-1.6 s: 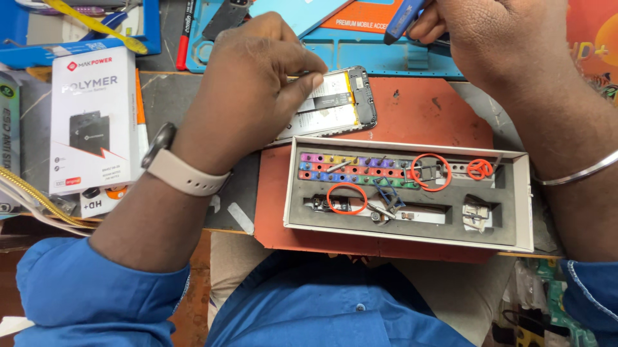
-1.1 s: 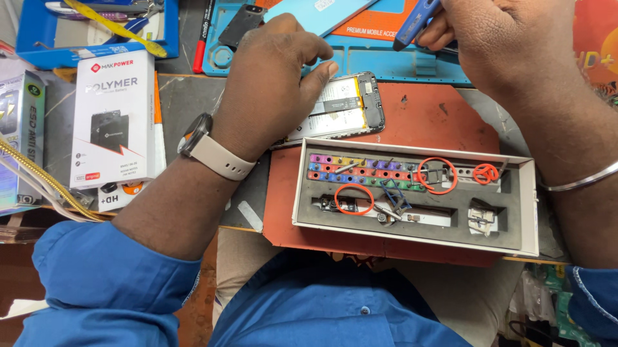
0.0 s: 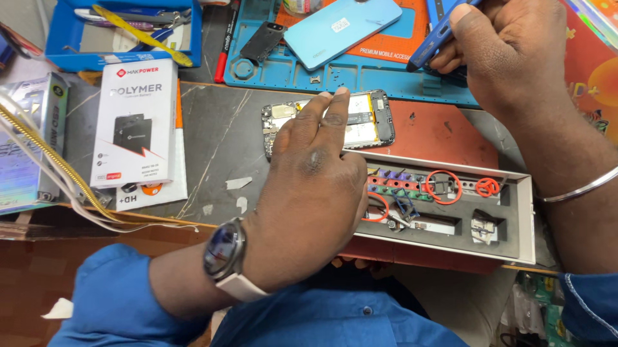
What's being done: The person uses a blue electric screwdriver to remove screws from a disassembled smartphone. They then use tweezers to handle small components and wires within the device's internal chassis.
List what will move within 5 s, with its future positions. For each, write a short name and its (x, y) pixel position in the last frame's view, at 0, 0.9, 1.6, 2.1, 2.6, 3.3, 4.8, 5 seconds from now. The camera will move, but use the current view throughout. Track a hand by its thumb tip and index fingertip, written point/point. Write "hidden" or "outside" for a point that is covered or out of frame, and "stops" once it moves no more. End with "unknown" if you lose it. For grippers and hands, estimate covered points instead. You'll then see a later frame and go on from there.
blue electric screwdriver: (436, 37) (440, 36) (438, 40) (433, 45) (428, 48) (433, 56) (436, 64) (437, 65)
left hand: (358, 186)/(344, 176) (370, 184)/(349, 175) (346, 155)/(349, 148) (348, 167)/(350, 155) (342, 163)/(340, 155) (392, 222)/(411, 217) (356, 218)/(371, 201) (352, 216)/(382, 204)
right hand: (462, 7)/(449, 20) (466, 9)/(448, 12) (462, 12)/(447, 14) (461, 11)/(446, 38) (458, 23)/(443, 49) (468, 30)/(447, 54) (482, 46)/(462, 69) (484, 44)/(462, 71)

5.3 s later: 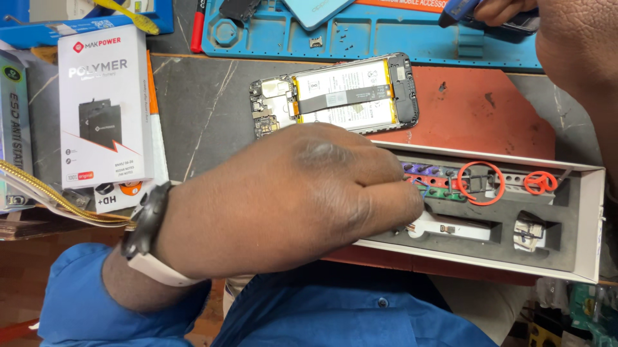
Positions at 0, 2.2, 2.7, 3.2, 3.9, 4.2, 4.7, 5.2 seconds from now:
blue electric screwdriver: (461, 9) hidden hidden outside outside outside outside outside
white screwdriver kit box: (462, 210) (462, 210) (462, 210) (462, 210) (492, 228) (543, 203) (516, 227) (519, 245)
grey perforated bit holder: (515, 179) (515, 179) (515, 179) (515, 179) (563, 167) (600, 157) hidden hidden
left hand: (383, 227)/(388, 211) (422, 227)/(438, 207) (468, 239)/(491, 216) (446, 232)/(446, 221) (565, 185)/(570, 169) (584, 150)/outside (569, 183)/(602, 162) (558, 199)/(580, 182)

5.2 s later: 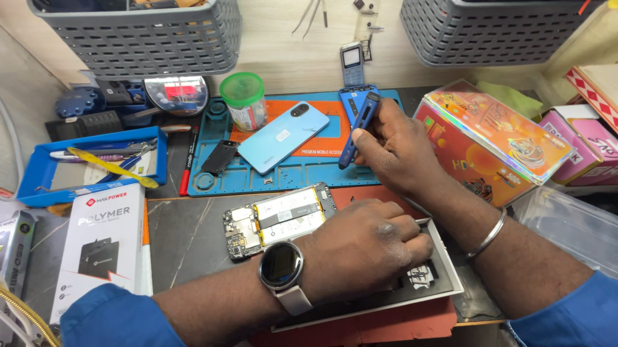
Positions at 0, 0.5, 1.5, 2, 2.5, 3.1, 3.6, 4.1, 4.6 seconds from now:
blue electric screwdriver: (359, 129) (361, 132) (360, 131) (360, 130) (359, 130) (360, 130) (360, 130) (364, 124) (371, 117)
left hand: (404, 261)/(410, 249) (406, 265)/(412, 254) (406, 265)/(415, 250) (407, 266)/(425, 244) (408, 266)/(423, 248) (400, 271)/(420, 248) (403, 265)/(421, 242) (416, 236)/(426, 220) (368, 66)/(357, 74)
right hand: (359, 130)/(360, 123) (359, 135)/(363, 125) (359, 135)/(365, 127) (358, 134)/(364, 125) (358, 135)/(365, 126) (358, 136)/(365, 127) (357, 136)/(368, 128) (361, 127)/(375, 119) (365, 127)/(383, 122)

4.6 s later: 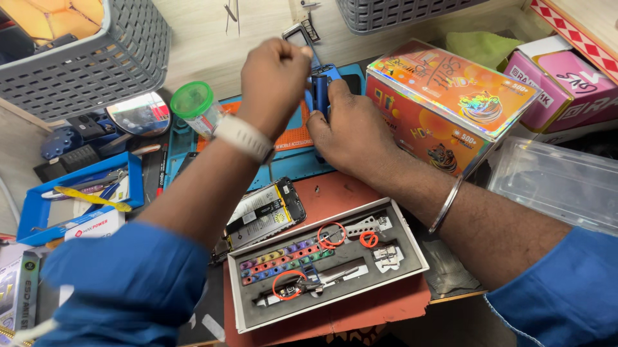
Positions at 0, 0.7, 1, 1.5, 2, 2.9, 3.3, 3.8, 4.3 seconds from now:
left hand: (306, 48)/(300, 59) outside/(292, 4) (302, 0)/(294, 2) outside outside (298, 0)/(292, 8) (299, 3)/(295, 10) (311, 4)/(306, 11) (316, 48)/(303, 49)

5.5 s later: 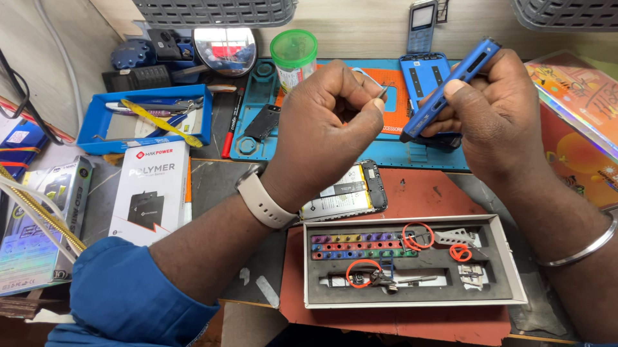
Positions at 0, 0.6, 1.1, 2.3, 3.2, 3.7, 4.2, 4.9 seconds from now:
blue electric screwdriver: (450, 90) (444, 78) (441, 78) (406, 113) (387, 125) (379, 130) (379, 129) (372, 130)
small metal screwdriver bit: (382, 93) (371, 95) (371, 89) (361, 159) (348, 168) (345, 169) (345, 170) hidden
left hand: (378, 104)/(367, 99) (356, 84)/(361, 90) (355, 85)/(364, 91) (351, 158)/(323, 146) (357, 163)/(322, 141) stops
right hand: (454, 85)/(459, 66) (461, 76)/(467, 66) (457, 76)/(463, 72) (410, 119)/(424, 61) (383, 141)/(395, 75) (376, 149)/(384, 74) (377, 148)/(385, 70) (369, 154)/(369, 82)

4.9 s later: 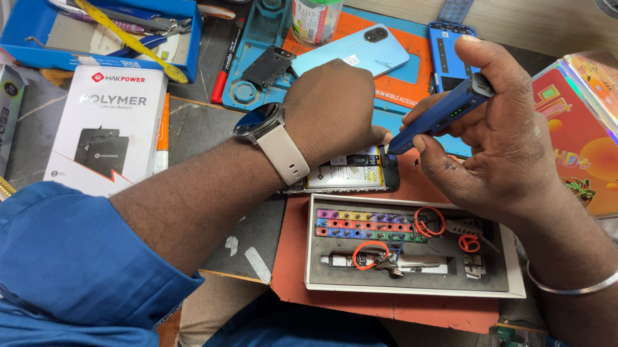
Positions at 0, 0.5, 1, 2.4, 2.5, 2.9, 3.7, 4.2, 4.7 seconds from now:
right hand: (419, 142)/(465, 49) (417, 140)/(456, 52) (422, 133)/(457, 58) (431, 133)/(460, 69) (428, 138)/(461, 72) (415, 147)/(457, 72) (418, 138)/(456, 67) (423, 143)/(463, 74) (430, 136)/(463, 77)

